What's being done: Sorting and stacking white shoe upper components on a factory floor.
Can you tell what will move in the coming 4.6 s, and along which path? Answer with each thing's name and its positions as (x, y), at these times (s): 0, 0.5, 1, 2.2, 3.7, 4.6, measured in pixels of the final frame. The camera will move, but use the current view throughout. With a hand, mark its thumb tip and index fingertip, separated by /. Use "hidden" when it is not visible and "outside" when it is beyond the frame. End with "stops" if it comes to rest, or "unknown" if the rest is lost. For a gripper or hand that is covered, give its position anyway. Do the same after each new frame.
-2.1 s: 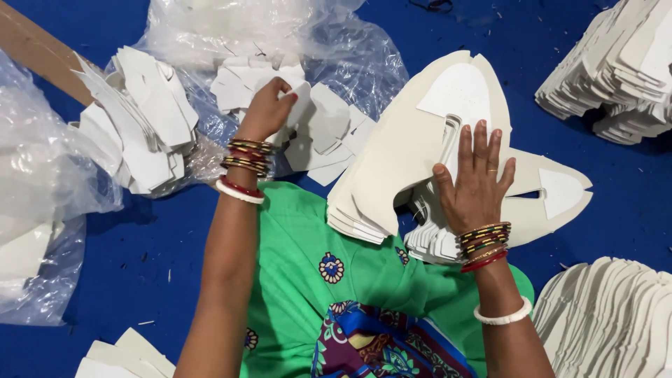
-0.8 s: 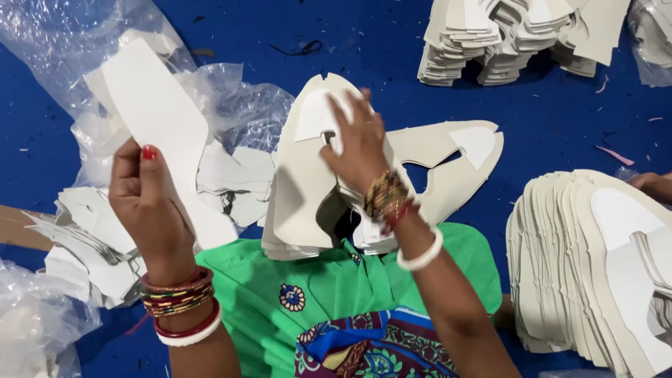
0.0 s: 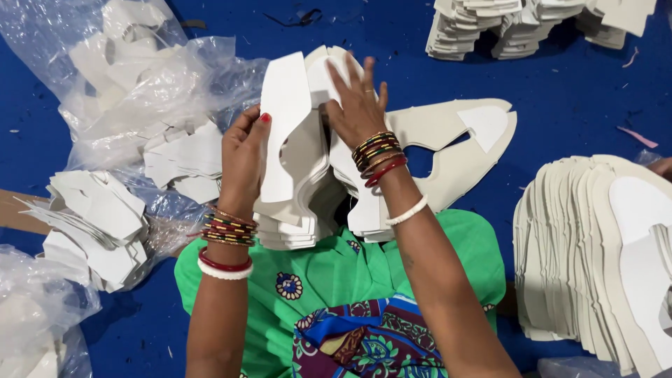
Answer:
white curved side lining piece: (286, 124) (294, 158) (297, 156) (300, 163) stops
left hand: (264, 117)/(271, 107) (284, 155)/(279, 145) (290, 152)/(283, 143) (296, 160)/(283, 144) (284, 206)/(279, 200) (288, 207)/(287, 197)
right hand: (330, 109)/(338, 62) (331, 107)/(323, 73) (332, 108)/(324, 73) (303, 138)/(300, 102) stops

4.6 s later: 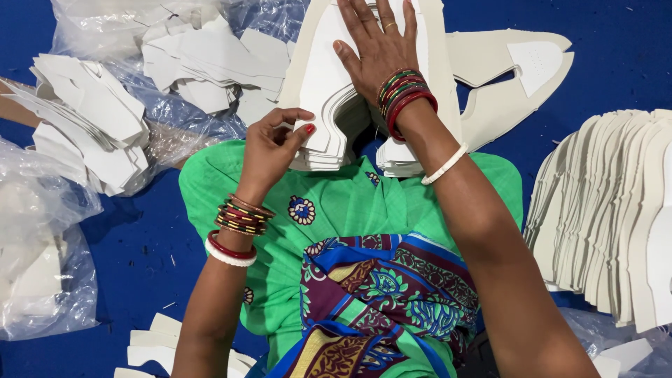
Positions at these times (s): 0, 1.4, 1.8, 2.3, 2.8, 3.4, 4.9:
white curved side lining piece: (322, 84) (332, 60) stops
left hand: (312, 130)/(311, 119) (341, 142)/(320, 100) (379, 115)/(351, 58) (389, 118)/(350, 54) (391, 120)/(352, 67) (381, 117)/(347, 47) (281, 65)/(305, 75)
right hand: (339, 42)/outside (389, 15)/outside (352, 47)/(345, 14) (358, 33)/(338, 2) (339, 53)/(333, 37) (335, 62)/(336, 11) (443, 105)/(434, 101)

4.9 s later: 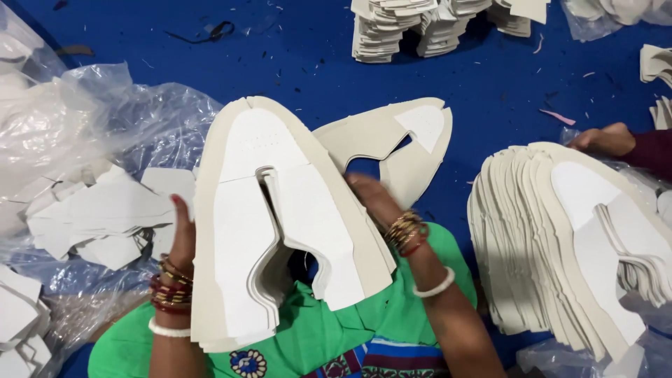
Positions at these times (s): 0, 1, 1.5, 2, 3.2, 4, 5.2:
cream shoe upper with white toe patch: (394, 147) (430, 120) (268, 197) (261, 212) (254, 221) stops
white curved side lining piece: hidden hidden hidden hidden hidden (77, 222) (167, 294)
left hand: (194, 202)/(224, 197) (123, 234)/(95, 191) (184, 291)/(187, 261) (212, 271)/(170, 246) (106, 218)/(64, 218) (99, 219)/(84, 213) outside
right hand: (363, 180)/(354, 176) (443, 146)/(482, 125) (331, 186)/(344, 150) (295, 218)/(330, 153) (200, 198)/(192, 155) (204, 200)/(194, 156) (213, 254)/(178, 221)

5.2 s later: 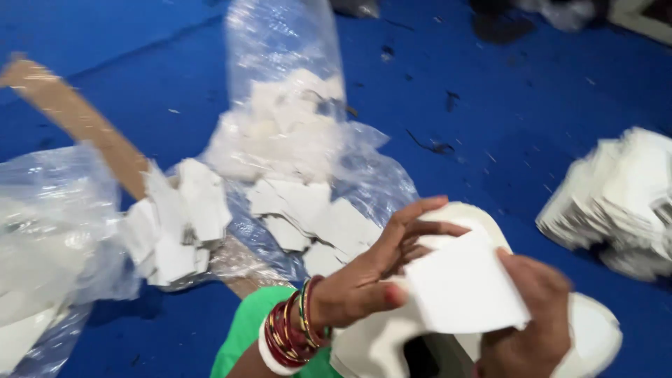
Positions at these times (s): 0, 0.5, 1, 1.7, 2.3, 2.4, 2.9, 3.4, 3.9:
white curved side lining piece: (464, 283) (494, 326) (481, 332) (476, 326) (480, 320) (476, 319) (479, 320) (473, 320) outside
left hand: (409, 268)/(439, 208) (447, 273)/(462, 252) (442, 260)/(459, 255) (437, 267)/(460, 263) (453, 316)/(465, 262) (452, 314)/(463, 260) (446, 311)/(462, 261) (446, 311)/(459, 260) (450, 324)/(460, 278)
right hand: (482, 283)/(499, 250) (506, 328)/(502, 318) (488, 333)/(486, 324) (483, 333)/(493, 319) (480, 354)/(520, 317) outside/(524, 325) outside/(496, 369) outside/(488, 377) (525, 318)/(564, 284)

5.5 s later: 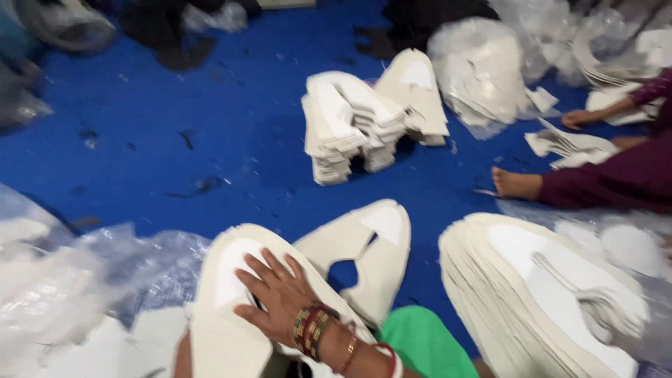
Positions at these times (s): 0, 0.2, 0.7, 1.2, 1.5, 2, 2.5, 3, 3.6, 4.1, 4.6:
white curved side lining piece: hidden hidden hidden hidden hidden hidden hidden (129, 363) (92, 323) (69, 312) outside
white curved side lining piece: hidden hidden hidden hidden hidden hidden hidden hidden (34, 373) outside (37, 286)
right hand: (239, 311)/(242, 274) (238, 315)/(237, 276) (241, 307)/(234, 272) (237, 305)/(232, 270) (238, 305)/(230, 270) (243, 300)/(247, 262) (247, 318)/(246, 290) outside/(130, 355) (122, 368)/(101, 336) outside/(91, 301) (156, 205)/(122, 199)

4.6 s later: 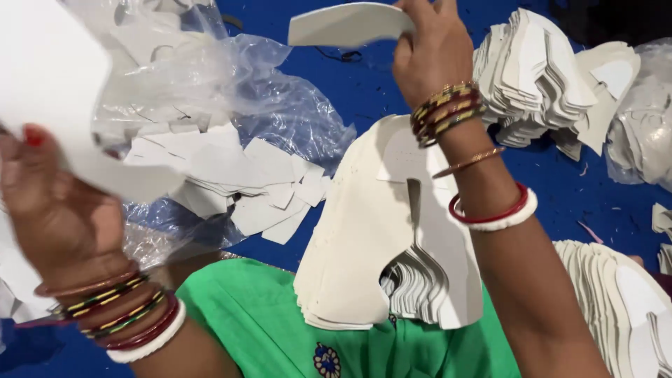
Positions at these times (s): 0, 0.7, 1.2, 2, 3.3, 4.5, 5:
white curved side lining piece: (63, 105) (221, 108) (336, 202) (349, 225) (340, 224) hidden (363, 185)
white curved side lining piece: (349, 23) (314, 124) stops
left hand: (36, 138)/(32, 111) (200, 134)/(188, 95) (328, 195)/(326, 148) (336, 230)/(353, 207) (338, 288)/(335, 251) unknown
right hand: (417, 28)/outside (376, 141)/(379, 112) (381, 168)/(391, 136) (377, 157)/(384, 129) (352, 187)/(347, 151) (335, 180)/(331, 166) (375, 187)/(383, 148)

